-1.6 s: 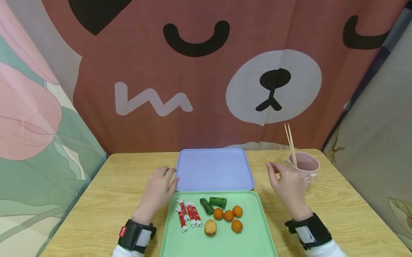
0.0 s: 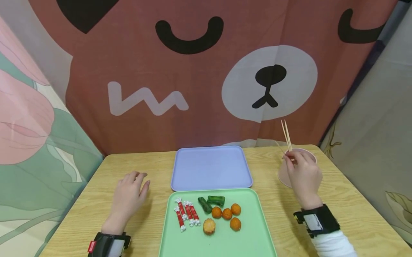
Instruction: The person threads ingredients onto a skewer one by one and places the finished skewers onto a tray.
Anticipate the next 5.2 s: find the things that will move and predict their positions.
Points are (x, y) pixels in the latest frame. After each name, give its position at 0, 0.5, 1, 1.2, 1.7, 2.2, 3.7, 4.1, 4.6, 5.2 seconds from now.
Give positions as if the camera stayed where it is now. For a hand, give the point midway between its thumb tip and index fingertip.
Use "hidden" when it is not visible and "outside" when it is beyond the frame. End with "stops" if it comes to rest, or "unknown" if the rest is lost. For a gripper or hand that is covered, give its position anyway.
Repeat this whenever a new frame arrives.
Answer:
wooden skewer: hidden hidden (285, 156) (285, 155) (291, 151) (289, 153) (235, 165) (232, 164) (232, 163) (224, 159)
left hand: (148, 179) (142, 182) (141, 182) (144, 179) (154, 170) (168, 160) (226, 154) (233, 165) (234, 170) (230, 161)
right hand: (289, 156) (289, 156) (291, 153) (293, 152) (305, 147) (308, 146) (253, 151) (250, 153) (247, 154) (241, 161)

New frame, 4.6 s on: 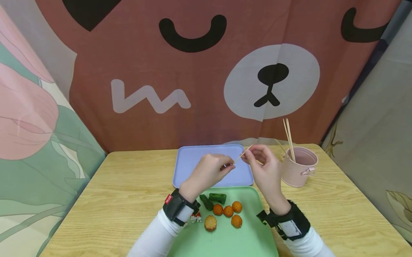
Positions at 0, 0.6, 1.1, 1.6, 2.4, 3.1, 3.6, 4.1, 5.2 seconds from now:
wooden skewer: (234, 161) (226, 157) (220, 152) (221, 154) (234, 150) (247, 161) (249, 161) (251, 157) (240, 153)
orange food ball: (236, 221) (236, 221) (236, 221) (236, 221) (236, 221) (237, 220) (237, 220) (236, 210) (197, 158)
left hand: (236, 168) (232, 159) (225, 151) (227, 153) (234, 178) (240, 219) (238, 222) (240, 213) (201, 159)
right hand: (249, 152) (243, 159) (240, 175) (240, 180) (256, 174) (270, 181) (272, 182) (275, 178) (264, 171)

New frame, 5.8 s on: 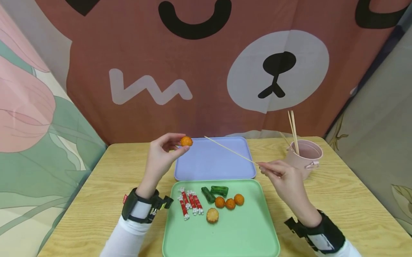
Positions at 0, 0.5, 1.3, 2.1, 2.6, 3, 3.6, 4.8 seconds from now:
wooden skewer: (234, 152) (224, 152) (218, 155) stops
orange food ball: (186, 142) (181, 136) (182, 138) stops
left hand: (188, 142) (182, 136) (184, 138) stops
right hand: (262, 167) (253, 168) (250, 169) (249, 171) (250, 171) (250, 172) (253, 170) (253, 172)

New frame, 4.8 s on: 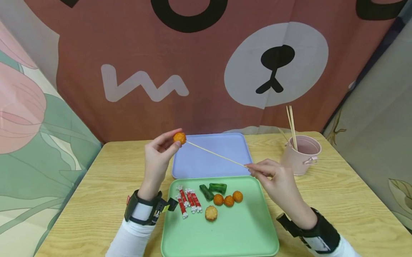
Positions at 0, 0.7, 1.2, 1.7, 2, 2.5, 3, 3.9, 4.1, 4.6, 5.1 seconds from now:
orange food ball: (180, 138) (180, 139) (180, 138) (179, 138) (179, 138) (180, 139) (178, 140) (178, 139) (178, 139) (189, 145) (192, 147)
left hand: (182, 136) (182, 136) (182, 136) (181, 136) (180, 135) (181, 136) (179, 138) (177, 137) (179, 138) (190, 143) (194, 145)
right hand: (252, 170) (251, 171) (251, 172) (251, 173) (252, 173) (253, 174) (253, 177) (254, 179) (253, 180) (254, 178) (253, 176)

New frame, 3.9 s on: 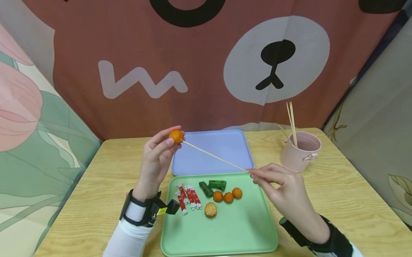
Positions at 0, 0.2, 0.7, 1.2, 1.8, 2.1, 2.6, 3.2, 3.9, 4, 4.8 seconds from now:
wooden skewer: (214, 156) (214, 156) (216, 156) (217, 155) (214, 157) (213, 157) (208, 155) (207, 157) (208, 157) (208, 157) (235, 147)
orange food ball: (176, 136) (177, 137) (188, 143) (191, 144) (206, 152) (209, 155) (217, 161) (223, 166) (226, 168) (226, 167) (253, 158)
left hand: (176, 134) (177, 135) (189, 141) (192, 143) (207, 153) (211, 155) (220, 161) (227, 166) (229, 168) (229, 167) (222, 192)
right hand: (253, 177) (253, 177) (254, 175) (253, 174) (248, 175) (247, 174) (241, 175) (240, 175) (239, 176) (240, 175) (266, 166)

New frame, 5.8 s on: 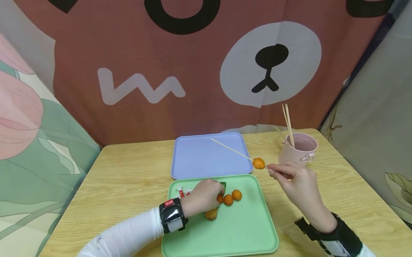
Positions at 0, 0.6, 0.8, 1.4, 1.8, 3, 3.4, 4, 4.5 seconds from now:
wooden skewer: (241, 154) (239, 149) (236, 147) (233, 145) (230, 142) (220, 148) stops
orange food ball: (259, 163) (257, 159) (253, 156) (250, 153) (249, 152) (245, 157) stops
orange food ball: (218, 198) (216, 191) (213, 181) (202, 163) (193, 152) (180, 131) (181, 132) (182, 134) (186, 136)
left hand: (223, 200) (223, 194) (219, 183) (207, 164) (196, 153) (180, 132) (181, 133) (183, 134) (187, 136)
right hand: (272, 170) (270, 166) (266, 163) (262, 160) (261, 158) (258, 163) stops

